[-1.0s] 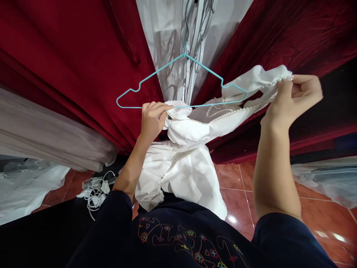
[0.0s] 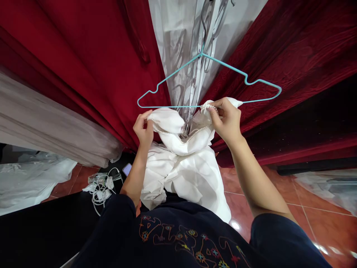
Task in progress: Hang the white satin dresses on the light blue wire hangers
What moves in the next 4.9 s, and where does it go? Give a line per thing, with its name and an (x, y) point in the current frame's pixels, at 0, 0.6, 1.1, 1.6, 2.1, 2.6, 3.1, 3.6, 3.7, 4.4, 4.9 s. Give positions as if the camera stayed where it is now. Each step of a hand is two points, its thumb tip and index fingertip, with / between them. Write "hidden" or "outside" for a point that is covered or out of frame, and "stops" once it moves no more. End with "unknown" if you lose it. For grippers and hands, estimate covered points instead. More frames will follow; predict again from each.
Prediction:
light blue wire hanger: (204, 84) (206, 85) (205, 85) (200, 83) (195, 84) (198, 85) (196, 84) (195, 85) (193, 85) (196, 83) (198, 84)
left hand: (150, 118)/(151, 113) (157, 75)/(149, 71) (185, 110)/(197, 111) (179, 110)/(192, 111) (176, 111)/(188, 111) (176, 109)/(185, 108) (139, 84)/(147, 83) (138, 112)/(141, 107) (150, 118)/(155, 115) (171, 107)/(178, 105) (174, 109)/(183, 108)
right hand: (209, 108)/(210, 110) (210, 110)/(211, 113) (212, 112)/(211, 113) (285, 100)/(287, 104) unknown

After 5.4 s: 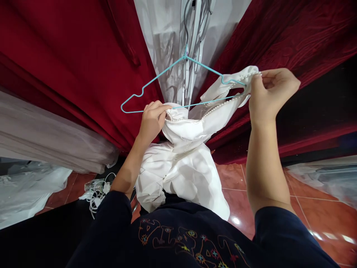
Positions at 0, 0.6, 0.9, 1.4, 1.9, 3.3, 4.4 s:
white satin dress: (183, 153) (183, 157) (181, 158) (178, 158) (179, 157) (179, 158) (183, 154)
light blue wire hanger: (185, 85) (192, 85) (195, 86) (196, 86) (196, 86) (196, 86) (191, 85)
left hand: (164, 112)/(173, 110) (168, 110)/(178, 107) (163, 123)/(168, 119) (114, 99)/(112, 90) (123, 103)/(129, 97) (147, 91)/(148, 89) (154, 92)/(154, 86)
right hand: (255, 79)/(255, 79) (202, 113)/(201, 112) (199, 110)/(198, 110) (198, 112)/(198, 113) (198, 113)/(198, 114) (197, 113)/(197, 114) (269, 74)/(275, 80)

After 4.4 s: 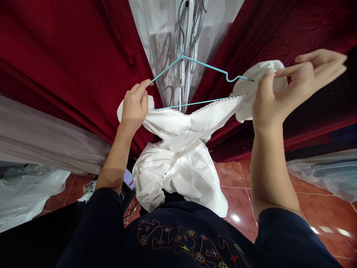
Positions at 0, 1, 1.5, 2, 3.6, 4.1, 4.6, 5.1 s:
left hand: (151, 93)/(150, 86) (149, 91)/(155, 83) (148, 91)/(155, 83) (151, 92)/(157, 85) (152, 92)/(158, 85) (150, 91)/(157, 88) (144, 98)/(139, 93) (118, 102)/(120, 103)
right hand: (261, 72)/(268, 78) (183, 177)/(187, 171) unknown

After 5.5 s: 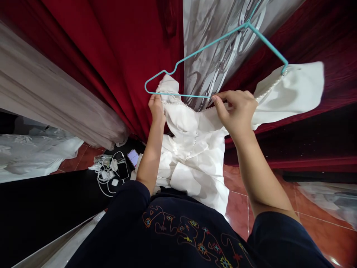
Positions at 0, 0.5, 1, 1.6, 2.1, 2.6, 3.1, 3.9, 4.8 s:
white satin dress: (192, 147) (200, 147) (204, 143) (201, 151) (196, 151) (198, 151) (201, 148) (198, 149) (191, 152)
light blue wire hanger: (234, 67) (227, 65) (221, 63) (231, 66) (238, 68) (238, 68) (235, 67) stops
left hand: (160, 88)/(161, 94) (186, 85)/(185, 87) (181, 79)/(180, 86) (190, 92)/(188, 94) (141, 71)/(137, 74) (201, 82)/(196, 75) (208, 97)/(221, 97) (205, 100)/(216, 100) (164, 97)/(164, 92)
right hand: (213, 97)/(213, 101) (222, 92)/(218, 91) (333, 65)/(317, 66) (238, 99)/(227, 96) (239, 102)/(231, 98) (238, 101)/(230, 100) (298, 113)/(313, 102) (214, 104)/(214, 92) (214, 100)/(207, 97)

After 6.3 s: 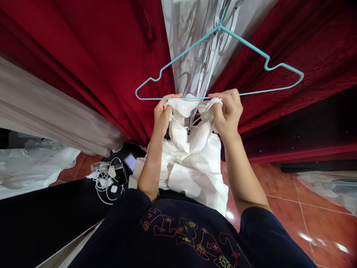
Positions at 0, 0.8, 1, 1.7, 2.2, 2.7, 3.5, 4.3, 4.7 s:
white satin dress: (190, 156) (189, 155) (191, 154) (193, 146) (192, 147) (192, 147) (193, 146) (190, 147) (188, 146)
light blue wire hanger: (219, 69) (225, 69) (222, 69) (215, 68) (208, 69) (208, 68) (214, 68) stops
left hand: (170, 100)/(176, 97) (162, 69)/(158, 59) (193, 90)/(199, 89) (189, 104)/(206, 99) (184, 101)/(199, 99) (186, 98)/(202, 96) (191, 99)/(206, 98) (167, 85)/(163, 71) (128, 72)/(131, 69)
right hand: (215, 102)/(209, 97) (217, 103)/(210, 99) (218, 102)/(211, 98) (317, 73)/(333, 70) (308, 70)/(314, 61) unknown

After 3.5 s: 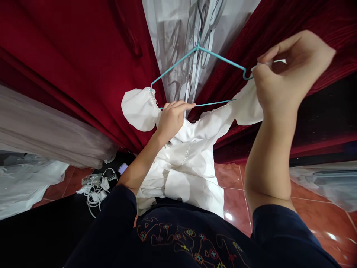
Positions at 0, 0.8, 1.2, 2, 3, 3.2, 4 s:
left hand: (180, 109)/(194, 107) (156, 96)/(152, 83) (117, 85)/(121, 81) (165, 105)/(172, 105) (166, 104)/(173, 104) (165, 106)/(172, 105) (123, 59)/(123, 65)
right hand: (256, 74)/(258, 65) (190, 111)/(183, 106) (193, 113)/(184, 106) (217, 102)/(225, 87) (234, 106)/(229, 106) (214, 102)/(208, 101) (216, 106)/(210, 105)

